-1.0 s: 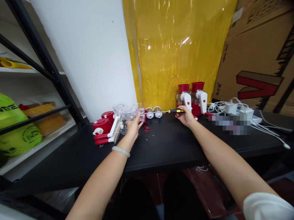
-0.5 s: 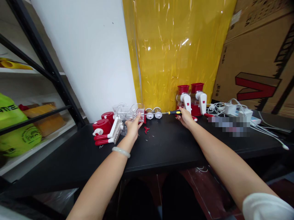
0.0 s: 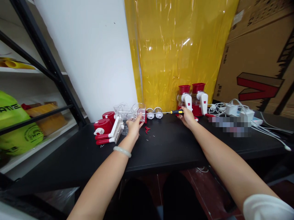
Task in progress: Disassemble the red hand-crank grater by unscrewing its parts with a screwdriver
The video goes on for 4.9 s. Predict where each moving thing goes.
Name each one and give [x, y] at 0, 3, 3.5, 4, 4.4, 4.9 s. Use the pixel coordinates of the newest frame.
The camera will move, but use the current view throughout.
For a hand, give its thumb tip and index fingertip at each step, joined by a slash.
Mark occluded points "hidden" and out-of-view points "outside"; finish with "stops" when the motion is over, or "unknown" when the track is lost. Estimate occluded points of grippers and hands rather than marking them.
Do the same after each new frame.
black and yellow screwdriver: [171, 112] [172, 120] [172, 120] [173, 118] [176, 113] [176, 112]
clear plastic grater housing: [138, 113] hidden hidden [146, 118] [143, 112] [140, 111]
right hand: [180, 105]/[183, 111] [181, 111]/[181, 113] [181, 111]/[181, 113] [183, 110]/[182, 111] [187, 107]/[188, 108] [188, 107]/[189, 108]

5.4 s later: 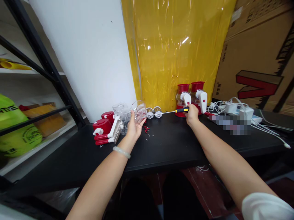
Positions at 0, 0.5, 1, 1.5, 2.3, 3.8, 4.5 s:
right hand: [187, 105]/[188, 107] [186, 104]/[187, 107] [184, 104]/[185, 107] [182, 104]/[183, 107] [180, 105]/[181, 106] [181, 104]/[180, 106] [182, 102]/[182, 108]

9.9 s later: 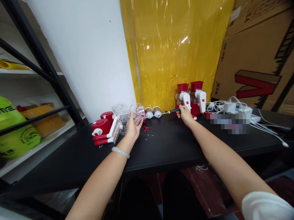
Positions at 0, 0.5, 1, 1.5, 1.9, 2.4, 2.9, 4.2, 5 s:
left hand: [132, 112]/[135, 114] [132, 112]/[135, 114] [132, 112]/[135, 115] [133, 111]/[136, 114] [133, 111]/[136, 114] [147, 118]/[142, 115] [145, 116]/[135, 115] [144, 115]/[135, 114] [142, 114]/[134, 115]

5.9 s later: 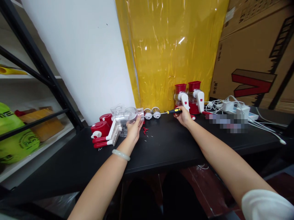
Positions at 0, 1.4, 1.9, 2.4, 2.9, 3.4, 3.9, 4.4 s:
right hand: [178, 109]/[178, 109] [178, 106]/[180, 109] [179, 107]/[179, 108] [177, 105]/[179, 109] [179, 108]/[180, 108] [179, 103]/[179, 108] [178, 108]/[179, 108] [176, 104]/[178, 109]

